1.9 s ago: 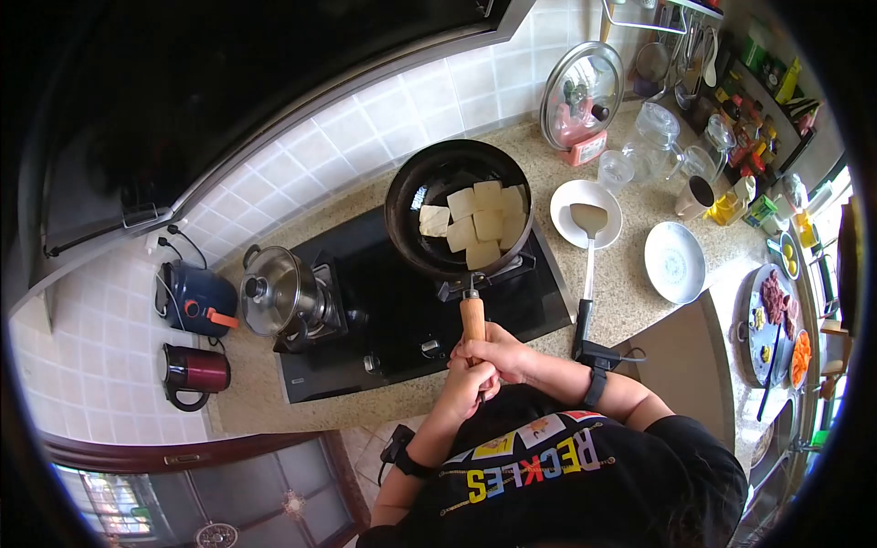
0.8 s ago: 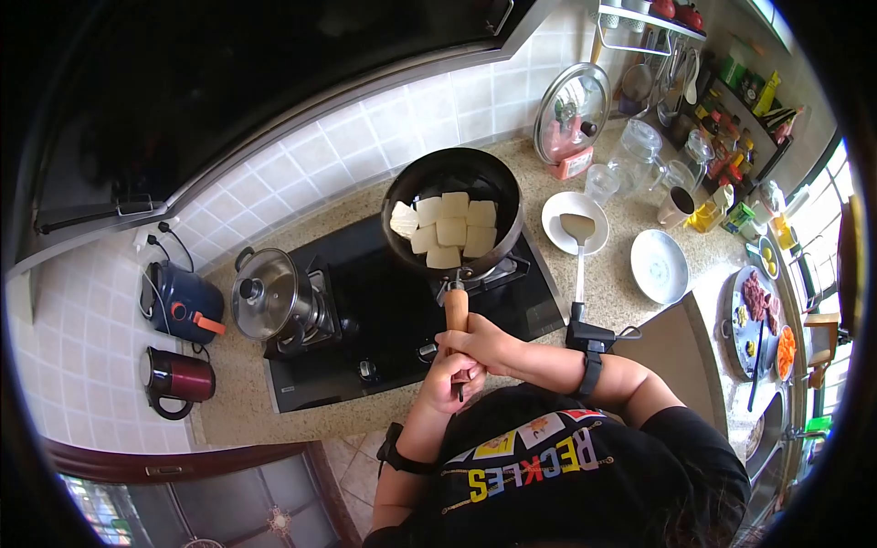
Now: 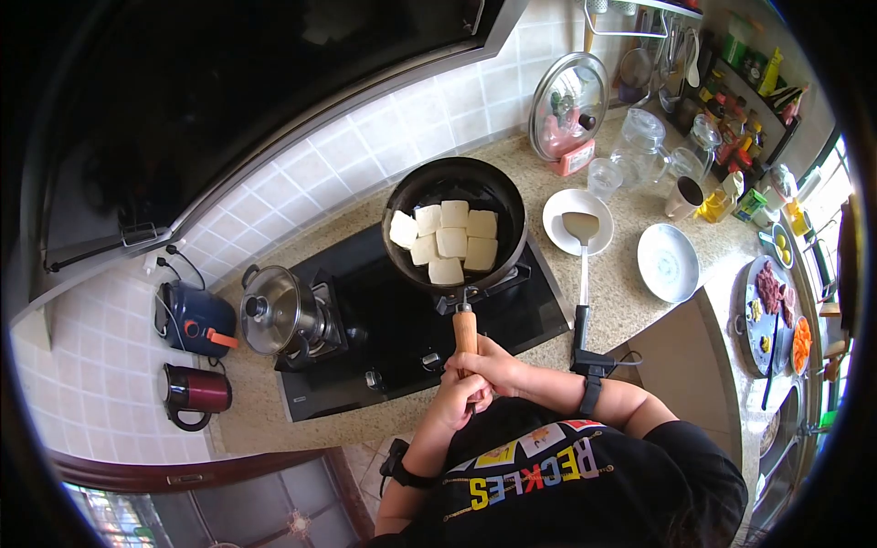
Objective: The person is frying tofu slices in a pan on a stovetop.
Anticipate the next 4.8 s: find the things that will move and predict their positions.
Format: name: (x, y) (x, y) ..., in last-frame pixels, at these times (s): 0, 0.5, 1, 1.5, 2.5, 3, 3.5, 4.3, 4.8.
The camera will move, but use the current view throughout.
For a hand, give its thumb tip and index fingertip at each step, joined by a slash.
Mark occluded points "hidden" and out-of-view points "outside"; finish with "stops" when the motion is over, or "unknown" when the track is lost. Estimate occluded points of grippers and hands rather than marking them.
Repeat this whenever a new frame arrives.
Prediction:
left hand: (483, 373)/(481, 370) (490, 379)/(486, 364) (491, 382)/(487, 365) (492, 384)/(488, 369) (495, 388)/(491, 378) (494, 388)/(490, 385) stops
right hand: (450, 357)/(454, 355) (458, 362)/(458, 359) (459, 365)/(460, 362) (461, 366)/(461, 363) (463, 369)/(465, 362) stops

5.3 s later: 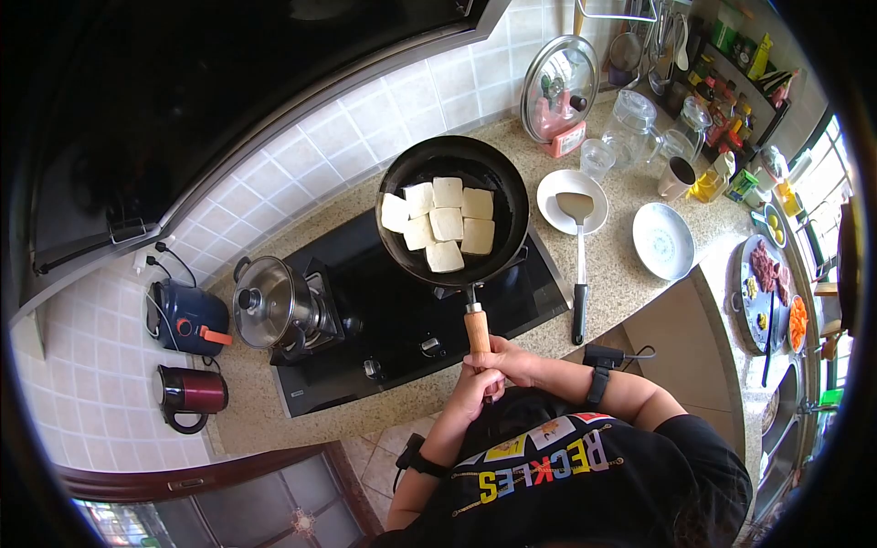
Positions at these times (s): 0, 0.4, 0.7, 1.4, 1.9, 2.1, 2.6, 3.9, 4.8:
left hand: (497, 370)/(496, 371) (498, 369)/(497, 369) (498, 369)/(497, 369) (498, 369)/(498, 370) (498, 368)/(498, 368) (498, 368)/(498, 368) (497, 366)/(497, 367) (498, 367)/(495, 368) (492, 358)/(489, 353)

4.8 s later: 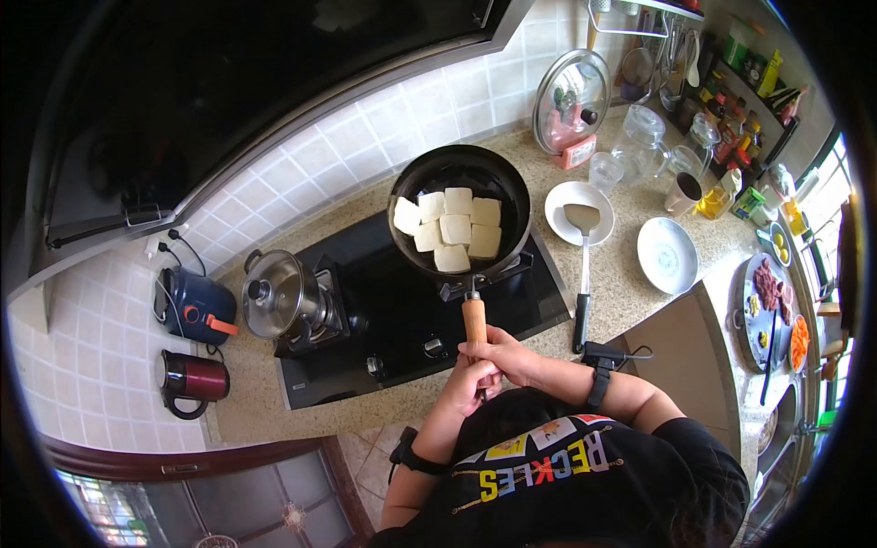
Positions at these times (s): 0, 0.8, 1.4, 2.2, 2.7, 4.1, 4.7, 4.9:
black frying pan with wooden handle: (459, 211) (435, 231) (432, 221) (451, 223) (457, 213) (456, 213) (453, 216) (458, 220)
metal spatula with black handle: (585, 264) (585, 264) (585, 264) (585, 264) (585, 264) (616, 238) (576, 187) (570, 196)
left hand: (492, 359)/(490, 355) (484, 381)/(477, 356) (487, 382)/(482, 364) (482, 380)/(480, 355) (480, 368)/(479, 345) (492, 369)/(483, 357) (497, 364)/(492, 353) (503, 370)/(493, 361)
right hand: (461, 342)/(463, 340) (443, 367)/(444, 365) (447, 361)/(446, 360) (449, 353)/(448, 356) (446, 343)/(451, 335) (614, 311)/(624, 294) (625, 275)/(625, 258) (630, 274)/(629, 258)

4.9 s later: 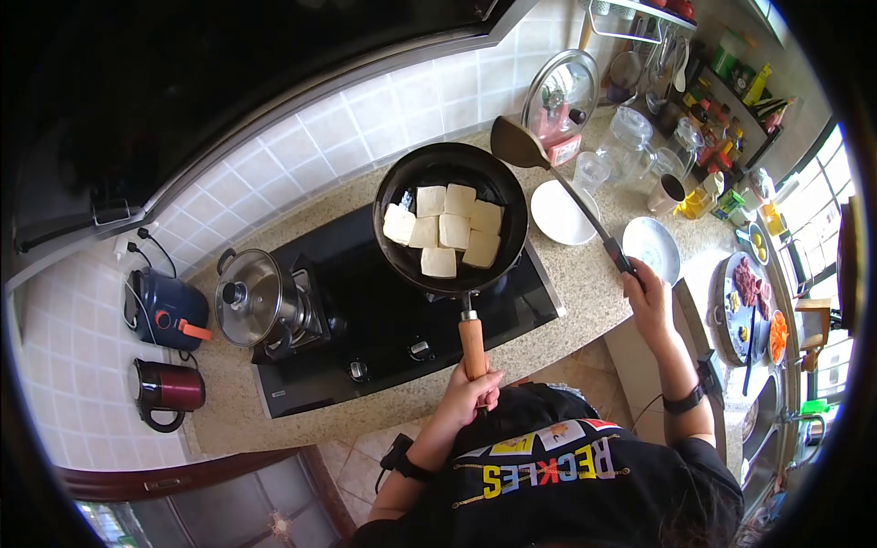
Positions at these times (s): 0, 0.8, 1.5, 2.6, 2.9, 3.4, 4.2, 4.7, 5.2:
metal spatula with black handle: (573, 196) (550, 199) (531, 169) (511, 165) (517, 176) (523, 195) (513, 208) (516, 203) (525, 201)
left hand: (501, 372)/(489, 364) (486, 374)/(475, 366) (474, 360)/(463, 349) (486, 353)/(475, 348) (487, 353)/(476, 347) (488, 355)/(479, 347) (492, 360)/(483, 349) (490, 359)/(480, 350) (490, 361)/(478, 355)
right hand: (627, 274)/(625, 258) (616, 242)/(611, 223) (587, 190)/(582, 179) (563, 167)/(564, 159) (566, 173)/(572, 166) (567, 178)/(580, 172) (561, 218)/(573, 220) (565, 227)/(577, 227) (575, 208)/(583, 200)

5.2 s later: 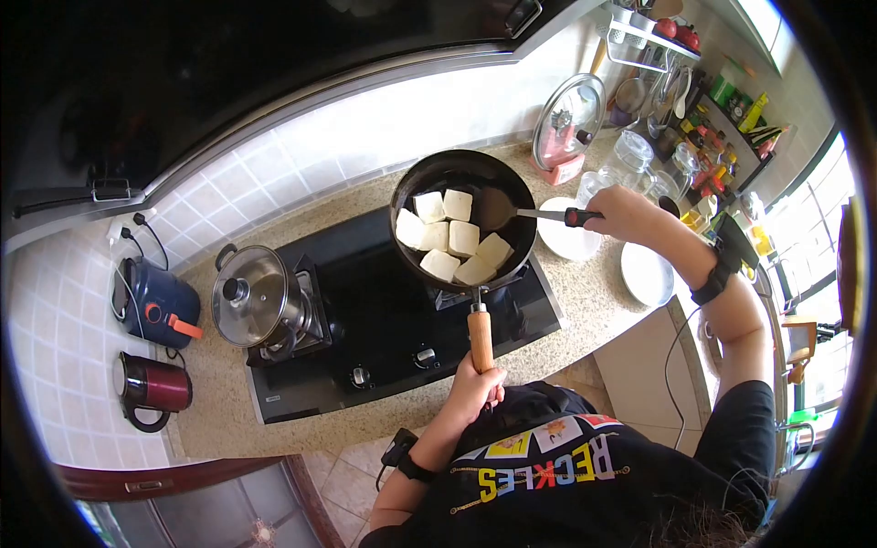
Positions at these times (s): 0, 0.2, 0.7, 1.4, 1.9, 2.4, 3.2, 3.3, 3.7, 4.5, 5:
metal spatula with black handle: (543, 214) (537, 228) (528, 249) (521, 263) (561, 238) (563, 231) (545, 211) (546, 202) (536, 198) (518, 259) (511, 258)
square tofu slice: (463, 237) (463, 237) (461, 244) (453, 231) (509, 202) (488, 227) stops
right hand: (593, 221)/(599, 215) (588, 223)/(602, 229) (583, 245)/(605, 255) (576, 282)/(575, 292) (619, 257)/(596, 269) (619, 259)/(611, 262) (597, 247)/(595, 231) (596, 237)/(597, 227) (583, 227)/(591, 225) (595, 263)/(585, 272) (568, 271)/(566, 274)

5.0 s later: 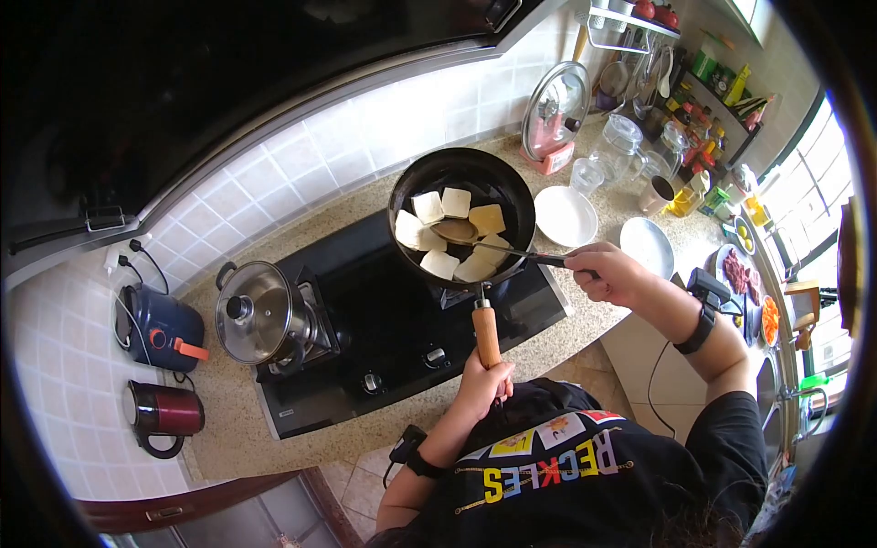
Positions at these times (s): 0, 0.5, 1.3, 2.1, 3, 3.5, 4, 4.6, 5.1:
black frying pan with wooden handle: (462, 218) (462, 218) (463, 219) (481, 213) (481, 211) (477, 211) (456, 232) (473, 207) (499, 237)
metal spatula with black handle: (513, 251) (511, 257) (542, 229) (615, 235) (566, 264) stops
left hand: (512, 360)/(498, 353) (512, 360)/(498, 353) (508, 361)/(493, 354) (500, 356)/(490, 350) (506, 353)/(495, 347) (506, 352)/(500, 346) (512, 387)/(499, 360) (522, 361)/(516, 347) (532, 400)/(525, 377)
right hand: (571, 258)/(569, 262) (573, 266)/(575, 270) (607, 266)/(595, 256) (646, 294)/(644, 266) (548, 334)/(563, 305) (526, 321)/(504, 334) (473, 370)/(465, 370) (488, 340)/(477, 342) (501, 378)/(484, 375)

